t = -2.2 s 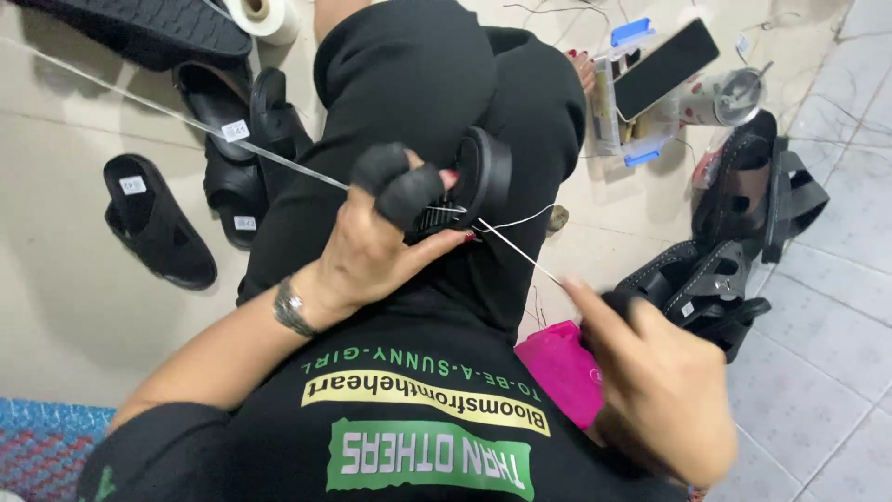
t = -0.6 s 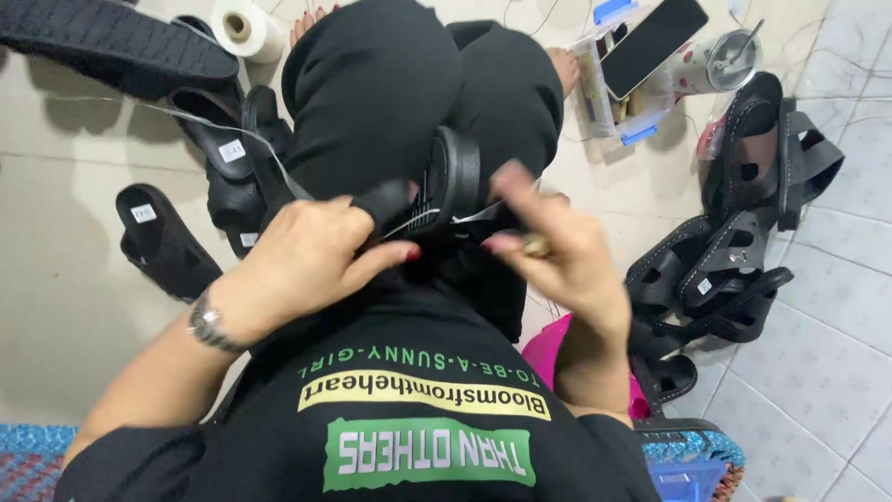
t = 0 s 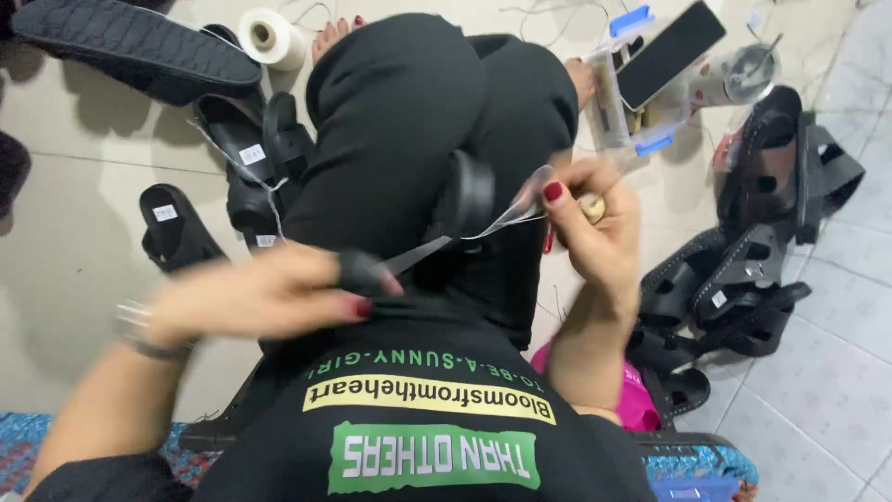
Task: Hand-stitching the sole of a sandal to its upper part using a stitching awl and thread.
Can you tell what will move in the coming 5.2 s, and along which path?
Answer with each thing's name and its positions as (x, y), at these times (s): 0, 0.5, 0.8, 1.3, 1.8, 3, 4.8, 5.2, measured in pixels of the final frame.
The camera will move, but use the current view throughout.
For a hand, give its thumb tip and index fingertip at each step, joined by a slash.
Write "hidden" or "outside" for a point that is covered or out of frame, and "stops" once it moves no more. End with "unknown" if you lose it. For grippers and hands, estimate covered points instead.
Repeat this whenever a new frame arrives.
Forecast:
wooden-handled stitching awl: (591, 208) (536, 241) (536, 244) (495, 239) (499, 240) (619, 284) (609, 220) (523, 247)
white stitching thread: (460, 237) (470, 243) (470, 243) (470, 243) (458, 225) (480, 230) (464, 234) (441, 223)
left hand: (328, 293)/(295, 293) (435, 263)/(456, 151) (440, 258)/(462, 165) (439, 251)/(434, 178) (441, 256)/(441, 234) (372, 203)/(372, 174) (268, 185)/(255, 191) (376, 221)/(358, 94)
right hand: (551, 195)/(560, 184) (525, 255)/(488, 218) (529, 256)/(487, 221) (489, 257)/(470, 220) (503, 242)/(497, 228) (607, 238)/(603, 233) (571, 215)/(595, 181) (513, 252)/(481, 222)

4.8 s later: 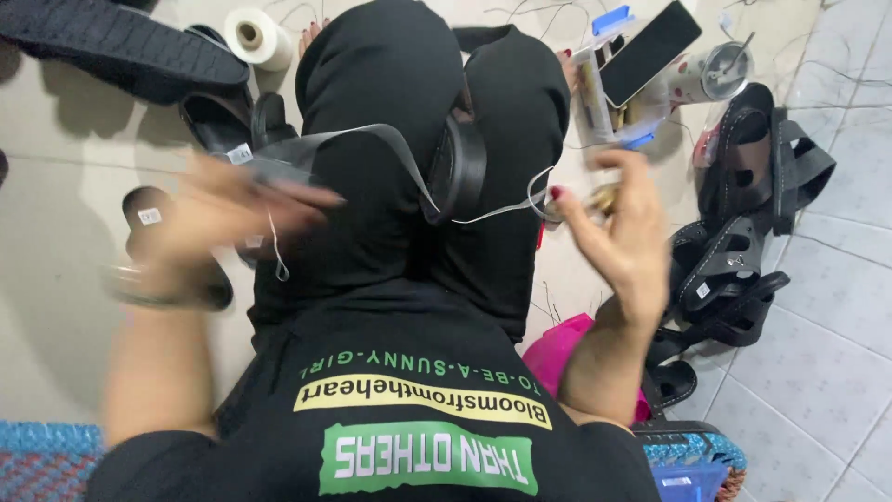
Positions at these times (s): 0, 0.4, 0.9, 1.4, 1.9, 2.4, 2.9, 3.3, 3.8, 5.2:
black-soled sandal with brown upper: (460, 165) (460, 165) (468, 162) (462, 164) (456, 164) (472, 187) (460, 181) stops
wooden-handled stitching awl: (602, 201) (518, 227) (510, 241) (488, 225) (575, 288) (545, 291) (555, 275) (623, 275) (581, 240) (507, 234)
white stitching thread: (457, 220) (435, 205) (435, 205) (442, 214) (476, 221) (473, 245) (466, 230) (474, 235) (471, 224) (434, 215)
left hand: (257, 174)/(243, 180) (369, 204)/(350, 72) (442, 228)/(465, 144) (393, 233)/(420, 216) (458, 225)/(433, 136) (434, 223)/(438, 211) (380, 218)/(392, 182) (304, 169)/(292, 164) (355, 210)/(345, 185) (143, 85)/(76, 125)
right hand: (564, 197)/(587, 162) (507, 234)/(475, 203) (506, 244)/(474, 206) (488, 226)/(488, 205) (572, 298)/(543, 248) (514, 296)/(515, 292) (521, 240)/(526, 236) (608, 239)/(614, 239) (556, 255)/(568, 197) (515, 249)/(492, 207)

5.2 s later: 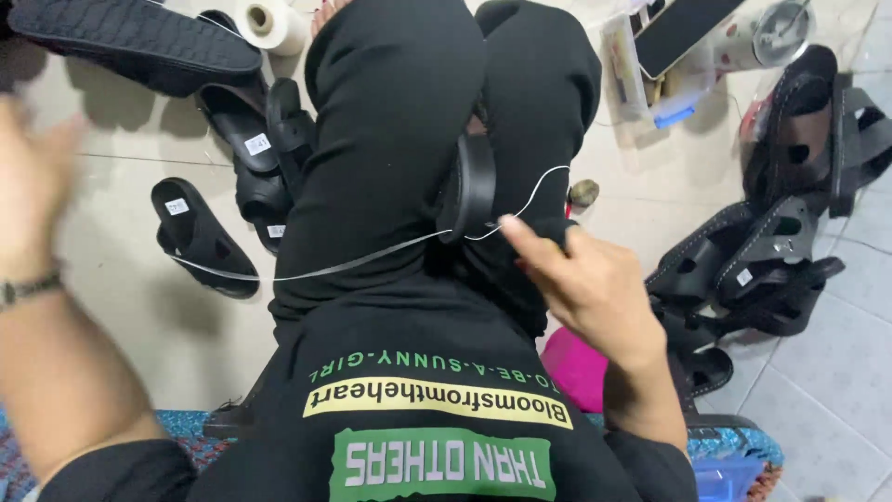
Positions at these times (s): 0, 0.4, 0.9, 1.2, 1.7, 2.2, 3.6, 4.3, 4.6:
wooden-handled stitching awl: (530, 244) (531, 238) (491, 230) (494, 230) (569, 294) (523, 293) (579, 200) (527, 240) (507, 240)
white stitching thread: (446, 233) (446, 233) (446, 233) (436, 233) (478, 230) (461, 270) (468, 229) (463, 242) (463, 242)
left hand: (145, 99)/(82, 148) (442, 245)/(457, 158) (426, 233)/(414, 199) (391, 276)/(408, 268) (454, 246)/(434, 179) (449, 235)/(461, 186) (419, 270)/(375, 272) (443, 263)/(456, 173) (450, 251)/(457, 178)
right hand: (538, 259)/(512, 216) (521, 245)/(485, 213) (488, 248)/(479, 213) (489, 238)/(488, 215) (577, 308)/(544, 262) (475, 318)/(482, 310) (544, 190)/(541, 198) (519, 254)/(484, 218) (508, 256)/(471, 214)

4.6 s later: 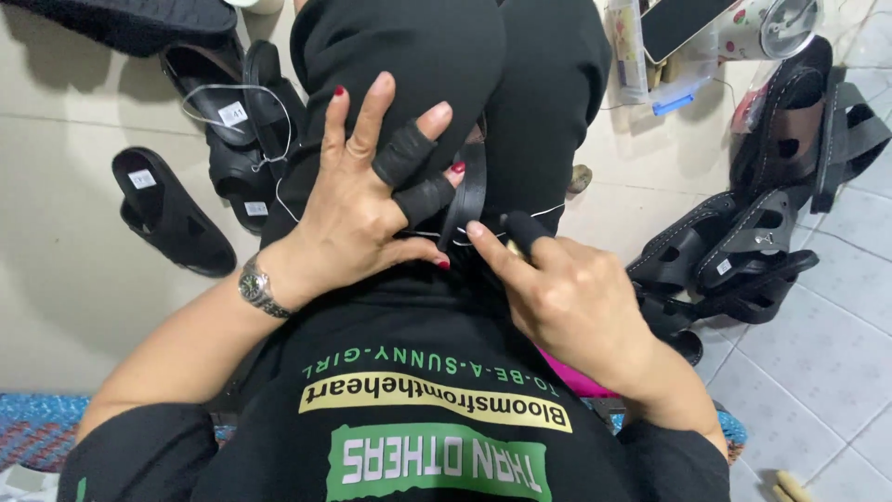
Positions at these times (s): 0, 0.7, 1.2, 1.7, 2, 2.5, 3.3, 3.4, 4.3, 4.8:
black-soled sandal with brown upper: (468, 184) (478, 183) (446, 181) (472, 174) (460, 179) (460, 179) (460, 179) (460, 179) (460, 179) (468, 175)
wooden-handled stitching awl: (516, 250) (498, 237) (519, 295) (563, 332) (491, 296) (598, 241) (622, 181) (557, 245) (495, 244) (480, 235)
white stitching thread: (460, 240) (452, 226) (453, 252) (487, 275) (459, 261) (467, 233) (458, 229) (464, 232) (427, 240) (435, 227)
left hand: (452, 255)/(463, 177) (450, 260)/(436, 231) (414, 241)/(455, 194) (441, 250)/(481, 229) (401, 261)/(417, 222) (332, 207)/(340, 176) (221, 179)/(187, 217) (269, 165)/(213, 162) (412, 256)/(398, 222) (444, 254)/(430, 231)
right hand: (515, 266)/(478, 220) (496, 246)/(480, 225) (476, 311)/(483, 294) (527, 359)/(532, 348) (493, 281)/(487, 270) (583, 261)/(615, 200) (584, 198)/(582, 166) (549, 245)/(529, 202) (487, 259)/(482, 215) (492, 248)/(470, 218)

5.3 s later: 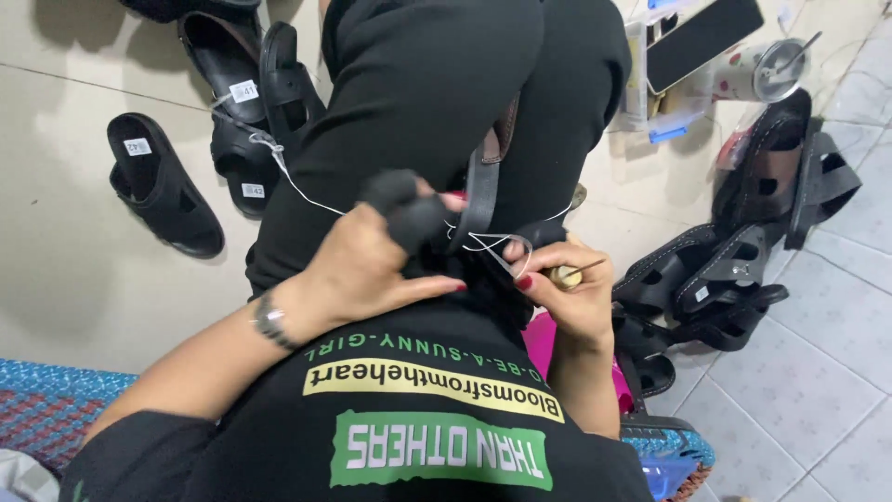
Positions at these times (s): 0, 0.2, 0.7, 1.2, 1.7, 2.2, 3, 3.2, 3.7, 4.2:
black-soled sandal with brown upper: (482, 184) (487, 178) (476, 190) (476, 190) (476, 190) (519, 87) (491, 126) (487, 130) stops
wooden-handled stitching awl: (566, 275) (555, 262) (673, 288) (558, 277) (566, 220) (517, 214) (529, 242) stops
white stitching thread: (488, 245) (487, 244) (492, 237) (484, 254) (493, 242) (350, 247) (514, 219) stops
left hand: (457, 282)/(454, 203) (478, 258)/(461, 215) (351, 180)/(332, 156) (419, 302)/(419, 290) (401, 297)/(347, 307) (451, 244)/(435, 219) (429, 248)/(464, 145) (428, 245)/(463, 145) (443, 247)/(464, 154) (440, 242)/(461, 151)
right hand: (510, 282)/(515, 272) (510, 259)/(529, 243) (662, 243)/(654, 234) (519, 282)/(512, 275) (531, 187)/(535, 195) (472, 207)/(504, 201) (514, 253)/(489, 219) (516, 251)/(490, 217) (521, 262)/(491, 222) (521, 253)/(489, 218)

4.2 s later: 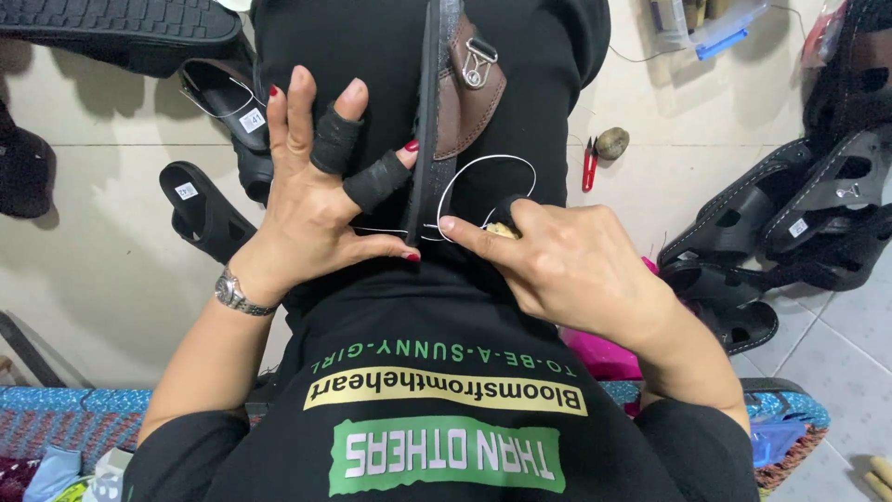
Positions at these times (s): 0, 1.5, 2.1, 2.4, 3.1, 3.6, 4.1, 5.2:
wooden-handled stitching awl: (499, 231) (500, 232) (498, 234) (495, 236) (490, 229) (476, 235) (548, 294) (489, 267)
white stitching thread: (438, 230) (438, 230) (438, 230) (438, 230) (438, 230) (418, 232) (424, 250) (421, 231)
left hand: (424, 245)/(419, 146) (420, 242)/(412, 144) (420, 241)/(413, 143) (422, 240)/(414, 144) (433, 250)/(416, 168) (409, 266)/(404, 241) (413, 262)/(373, 211) (374, 235)/(368, 200)
right hand: (495, 249)/(448, 219) (491, 251)/(449, 215) (490, 252)/(448, 215) (488, 253)/(446, 213) (512, 226)/(489, 192) (470, 242)/(467, 216) (524, 313)/(521, 261) (514, 228)/(510, 216)

